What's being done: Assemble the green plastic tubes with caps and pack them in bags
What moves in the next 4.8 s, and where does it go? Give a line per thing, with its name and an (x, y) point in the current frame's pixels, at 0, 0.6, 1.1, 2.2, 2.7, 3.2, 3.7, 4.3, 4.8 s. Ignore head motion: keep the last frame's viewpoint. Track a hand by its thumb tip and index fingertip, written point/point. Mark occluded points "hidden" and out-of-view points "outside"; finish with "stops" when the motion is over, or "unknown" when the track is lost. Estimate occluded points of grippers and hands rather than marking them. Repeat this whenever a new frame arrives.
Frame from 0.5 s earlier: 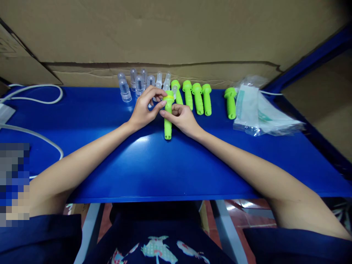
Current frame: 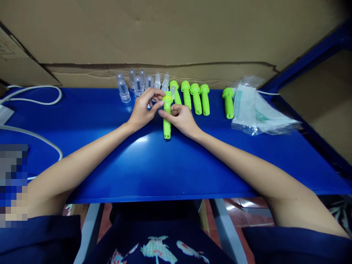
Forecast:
green plastic tube: (167, 116) (164, 112) (162, 115) (165, 115) (165, 105) (165, 105) (166, 106) (171, 95) (213, 80)
left hand: (167, 103)/(164, 99) (167, 104)/(163, 94) (165, 100)/(163, 99) (167, 104)/(167, 100) (166, 96)/(166, 95) (169, 101)/(168, 99) (170, 100)/(169, 99) (145, 80)/(165, 90) (146, 81)/(166, 94)
right hand: (155, 112)/(169, 118) (163, 106)/(164, 115) (161, 109)/(157, 118) (160, 111)/(169, 120) (159, 113)/(164, 109) (162, 114)/(168, 109) (159, 113)/(167, 109) (168, 100)/(172, 99) (216, 76)/(220, 73)

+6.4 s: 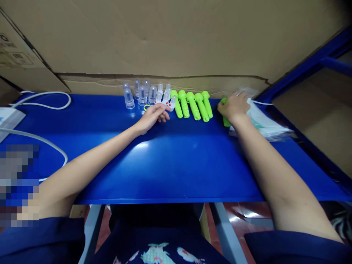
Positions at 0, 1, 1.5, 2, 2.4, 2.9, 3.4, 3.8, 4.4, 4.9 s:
green plastic tube: (225, 112) (205, 101) (182, 117) (178, 126) (178, 125) (177, 128) (178, 126) (179, 126) (181, 125) (182, 124)
small yellow ring: (147, 108) (151, 112) (168, 104) (169, 106) (171, 105) (168, 109) (169, 108) (169, 108) (170, 107) (173, 105)
left hand: (165, 106)/(169, 110) (153, 106)/(153, 109) (168, 103)/(165, 106) (171, 108)/(169, 108) (170, 107)/(167, 105) (172, 113)/(163, 112) (171, 108)/(164, 109) (171, 110)/(163, 110) (171, 110)/(164, 112) (170, 108)/(166, 109)
right hand: (220, 104)/(230, 95) (192, 102)/(197, 83) (169, 121)/(168, 102) (166, 119)/(166, 105) (170, 115)/(169, 104) (169, 116)/(168, 107) (171, 113)/(172, 107) (171, 113)/(168, 106) (169, 113)/(167, 105) (171, 112)/(170, 102)

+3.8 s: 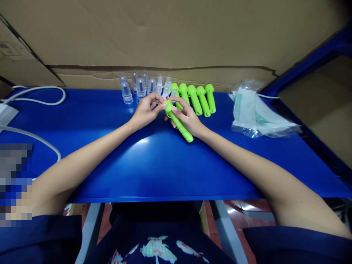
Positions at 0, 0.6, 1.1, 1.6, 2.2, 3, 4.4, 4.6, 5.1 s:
small yellow ring: (168, 103) (169, 102) (172, 99) (175, 97) (172, 100) (171, 103) (173, 102) stops
left hand: (171, 104)/(162, 105) (170, 104)/(163, 107) (169, 103)/(165, 104) (172, 104)/(169, 100) (171, 104)/(165, 102) (171, 105)/(162, 106) (168, 107)/(164, 105) stops
right hand: (170, 108)/(167, 101) (168, 108)/(166, 99) (170, 107)/(169, 96) (175, 104)/(176, 94) (176, 102)/(172, 99) (173, 102)/(167, 101) (170, 105)/(170, 101) (170, 101)/(169, 99) (172, 97)/(172, 100)

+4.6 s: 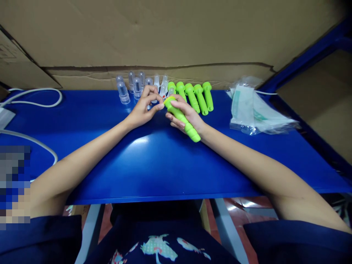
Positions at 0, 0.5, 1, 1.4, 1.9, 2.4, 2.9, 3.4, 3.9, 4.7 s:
green plastic tube: (182, 120) (182, 119) (179, 119) (180, 117) (174, 119) (169, 117) (169, 117) (171, 119) (171, 120) (171, 122)
small yellow ring: (169, 100) (170, 98) (171, 98) (174, 96) (169, 98) (166, 96) (165, 97) (166, 99) (166, 100) (164, 104)
left hand: (165, 107)/(161, 105) (166, 106)/(164, 105) (169, 107)/(166, 104) (168, 109)/(168, 104) (168, 104)/(163, 100) (165, 102)/(158, 97) (165, 103)/(159, 97) (164, 105)/(162, 99) (163, 101)/(159, 101) (159, 107)/(156, 111)
right hand: (166, 100)/(165, 98) (168, 96)/(169, 99) (168, 100)/(168, 98) (177, 94)/(174, 96) (168, 103)/(169, 93) (164, 108)/(168, 88) (164, 107)/(168, 94) (164, 108)/(170, 96) (164, 110)/(169, 99) (160, 112)/(164, 103)

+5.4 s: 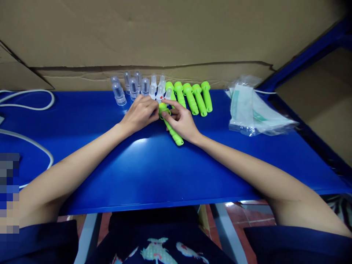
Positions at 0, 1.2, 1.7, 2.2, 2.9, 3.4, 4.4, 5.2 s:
left hand: (157, 112)/(153, 115) (164, 105)/(161, 106) (162, 109)/(160, 108) (159, 109)/(160, 110) (160, 107)/(160, 110) (158, 110)/(160, 115) (161, 111)/(162, 113) (161, 107)/(161, 106)
right hand: (159, 113)/(159, 102) (164, 110)/(170, 100) (167, 106)/(168, 105) (166, 107)/(169, 103) (165, 107)/(166, 106) (163, 108)/(164, 107) (169, 103)/(170, 105) (163, 112)/(167, 102)

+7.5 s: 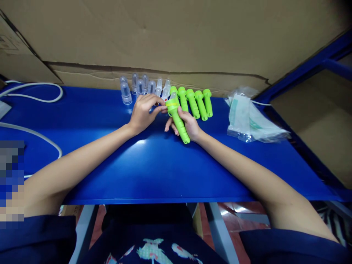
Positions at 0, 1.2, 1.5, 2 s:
left hand: (166, 106)/(163, 106) (164, 109)/(163, 115) (163, 108)/(163, 115) (162, 110)/(159, 117)
right hand: (174, 102)/(159, 114) (173, 103)/(172, 129) (172, 104)/(172, 129) (171, 106)/(171, 123)

